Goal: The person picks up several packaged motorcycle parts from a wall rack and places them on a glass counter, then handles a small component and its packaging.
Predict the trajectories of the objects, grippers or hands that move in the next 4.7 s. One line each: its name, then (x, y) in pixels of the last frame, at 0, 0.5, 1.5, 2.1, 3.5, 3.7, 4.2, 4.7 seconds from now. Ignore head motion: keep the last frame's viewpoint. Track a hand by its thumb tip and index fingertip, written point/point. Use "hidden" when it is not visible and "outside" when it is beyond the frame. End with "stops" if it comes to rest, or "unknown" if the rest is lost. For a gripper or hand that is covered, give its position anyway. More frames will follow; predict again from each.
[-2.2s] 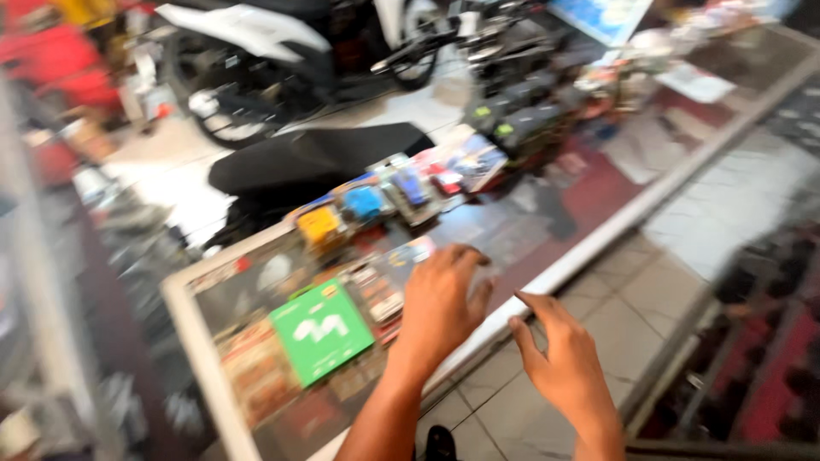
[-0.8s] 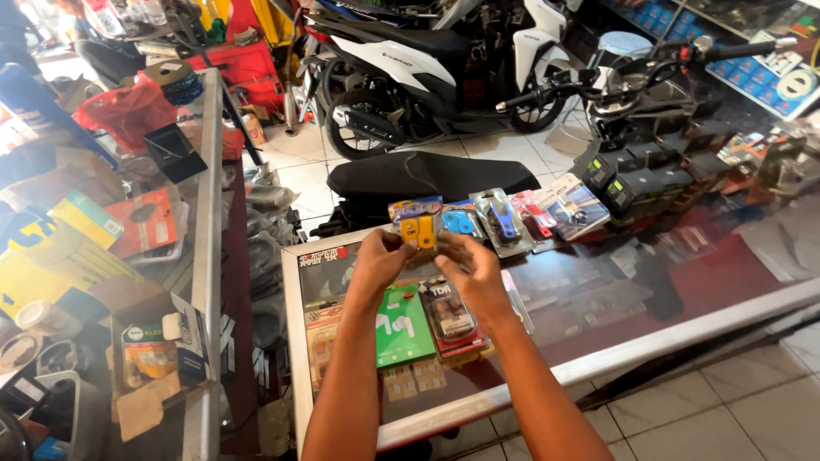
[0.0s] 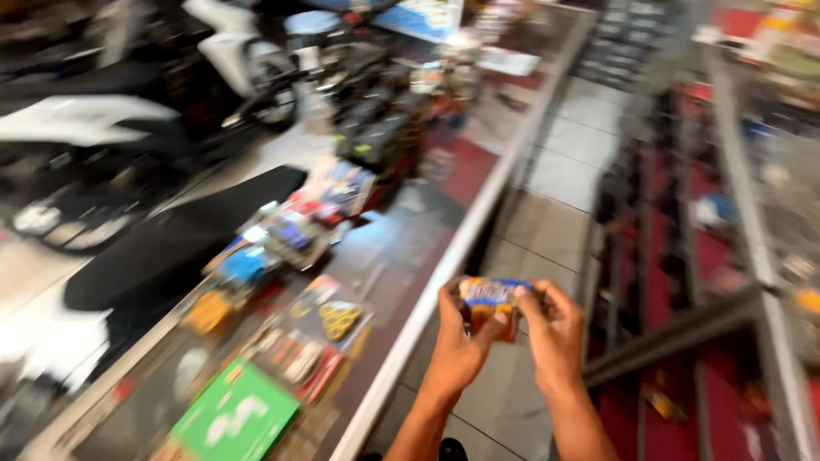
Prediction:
gold part in blue-card blister pack: (491, 307) (792, 447) hidden hidden outside outside outside outside
left hand: (501, 316)/(469, 282) (749, 424)/(739, 424) unknown
right hand: (520, 288)/(517, 290) (774, 442)/(773, 440) unknown

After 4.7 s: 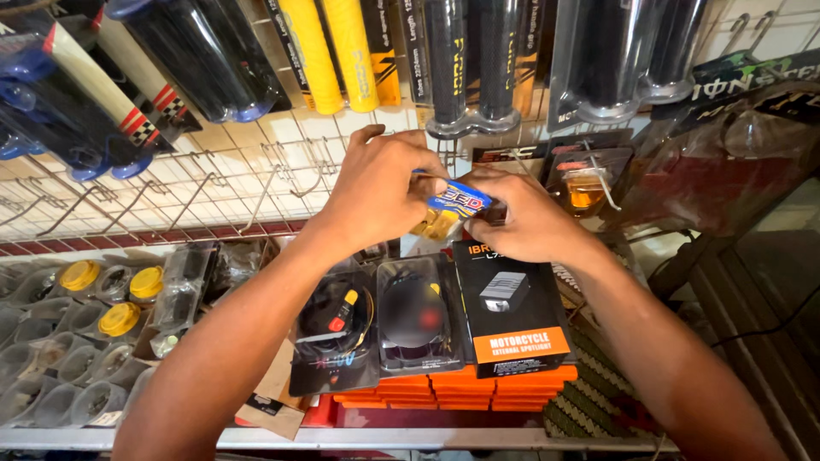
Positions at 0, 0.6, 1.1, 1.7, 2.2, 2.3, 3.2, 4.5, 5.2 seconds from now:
gold part in blue-card blister pack: (447, 210) (452, 213) (458, 213) (458, 210) (461, 205) (460, 205) (466, 211) (475, 179) (472, 173)
left hand: (436, 190)/(438, 186) (445, 187)/(452, 180) (447, 197)/(447, 185) (442, 212)/(439, 180) (440, 208)/(443, 178) (440, 211)/(444, 174) (441, 211)/(448, 184) (455, 162)/(458, 164) (434, 176)/(439, 168)
right hand: (473, 231)/(456, 205) (465, 186)/(466, 190) (470, 191)/(475, 191) (477, 199)/(470, 175) (474, 192)/(470, 180) (475, 195)/(473, 182) (482, 201)/(477, 173) (489, 221)/(475, 191) (514, 225)/(506, 202)

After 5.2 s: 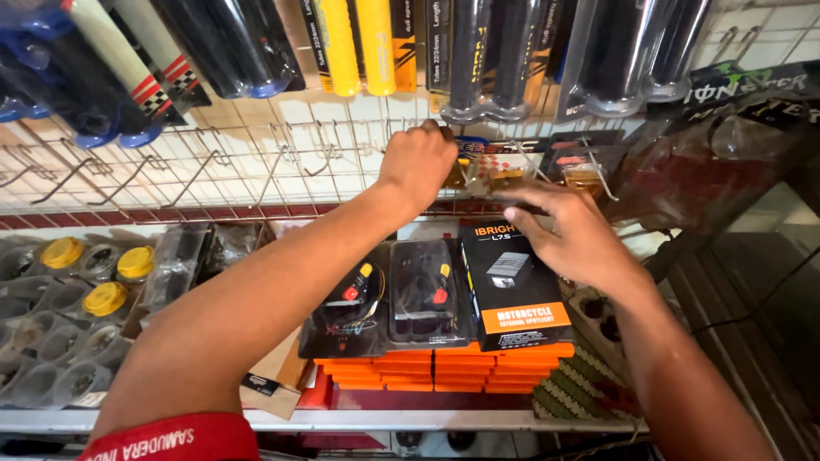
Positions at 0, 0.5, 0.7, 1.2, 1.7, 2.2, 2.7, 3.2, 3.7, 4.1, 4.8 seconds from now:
gold part in blue-card blister pack: (464, 163) (452, 175) stops
left hand: (423, 166)/(428, 157) (419, 192)/(428, 164) (445, 258)/(440, 220) outside outside unknown
right hand: (507, 214)/(498, 191) (520, 243)/(507, 206) (512, 326)/(495, 286) outside outside unknown

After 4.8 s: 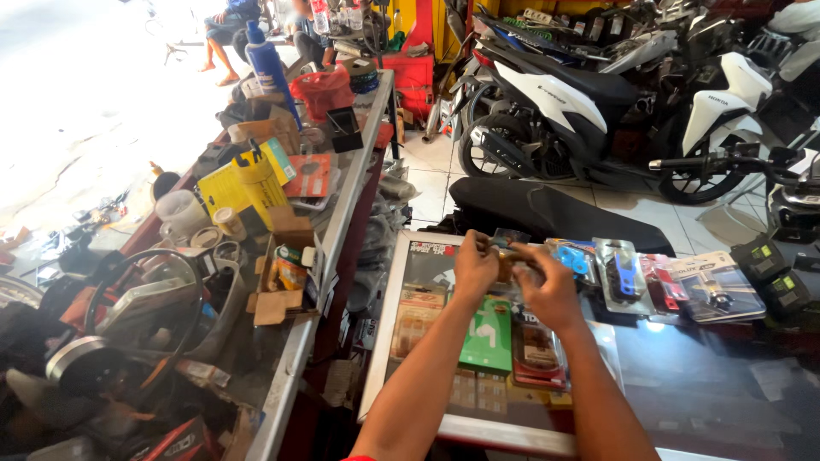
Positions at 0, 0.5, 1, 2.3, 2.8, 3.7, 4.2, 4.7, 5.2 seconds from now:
gold part in dark-card blister pack: (507, 260) (565, 290) (695, 436) hidden hidden hidden hidden hidden hidden
left hand: (493, 249)/(487, 242) (547, 283)/(542, 275) (712, 418)/(706, 414) unknown
right hand: (517, 268)/(515, 246) (581, 289)/(584, 289) (727, 441)/(725, 445) unknown

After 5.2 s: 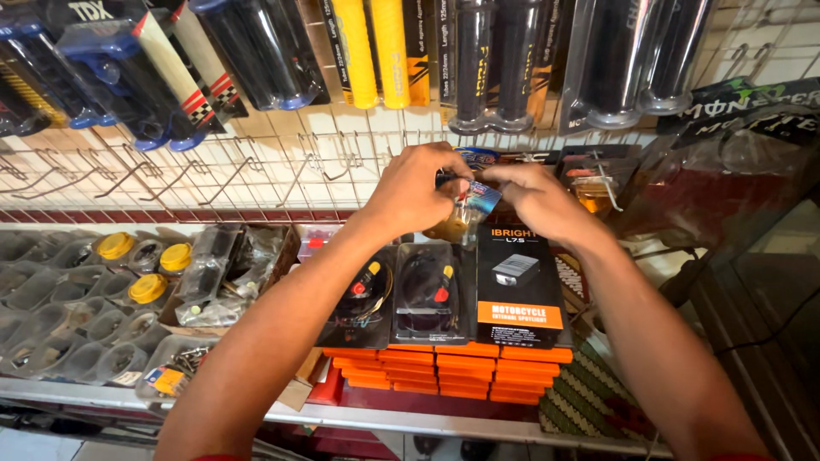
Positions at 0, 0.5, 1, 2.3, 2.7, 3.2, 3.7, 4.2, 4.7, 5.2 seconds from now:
gold part in dark-card blister pack: (464, 207) (463, 205) (472, 205) (474, 197) (476, 196) (477, 191) (466, 205) (466, 205) hidden hidden
left hand: (462, 186)/(466, 177) (463, 187)/(467, 178) (456, 193)/(460, 184) (449, 188)/(464, 160) (448, 181)/(462, 159) (447, 190)/(461, 154) (440, 234)/(451, 182) (381, 432)/(361, 387) outside unknown
right hand: (506, 193)/(482, 177) (476, 193)/(480, 188) (479, 194)/(483, 190) (481, 219)/(486, 182) (483, 219)/(488, 184) (490, 221)/(501, 190) (481, 249)/(485, 206) (406, 425)/(389, 370) outside unknown

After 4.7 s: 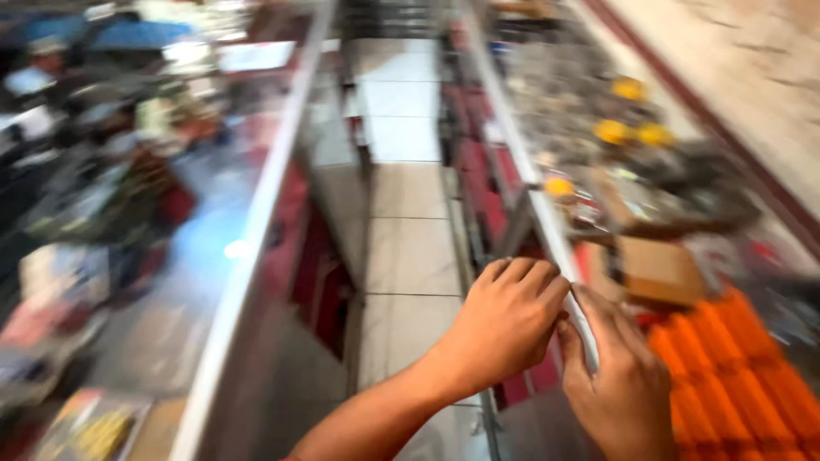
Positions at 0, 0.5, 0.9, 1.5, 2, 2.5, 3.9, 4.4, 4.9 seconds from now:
blue part in blister pack: hidden outside outside outside outside outside (154, 362) (306, 325) (468, 268)
left hand: (553, 315)/(556, 299) (288, 352)/(288, 326) (169, 389)/(160, 369) (2, 401)/outside outside outside (120, 359)/(126, 364) (289, 313)/(287, 321) (467, 250)/(461, 260)
right hand: (565, 327)/(579, 282) (304, 348)/(306, 313) (175, 380)/(167, 350) outside outside outside (149, 344)/(154, 345) (312, 307)/(314, 309) (481, 256)/(483, 251)

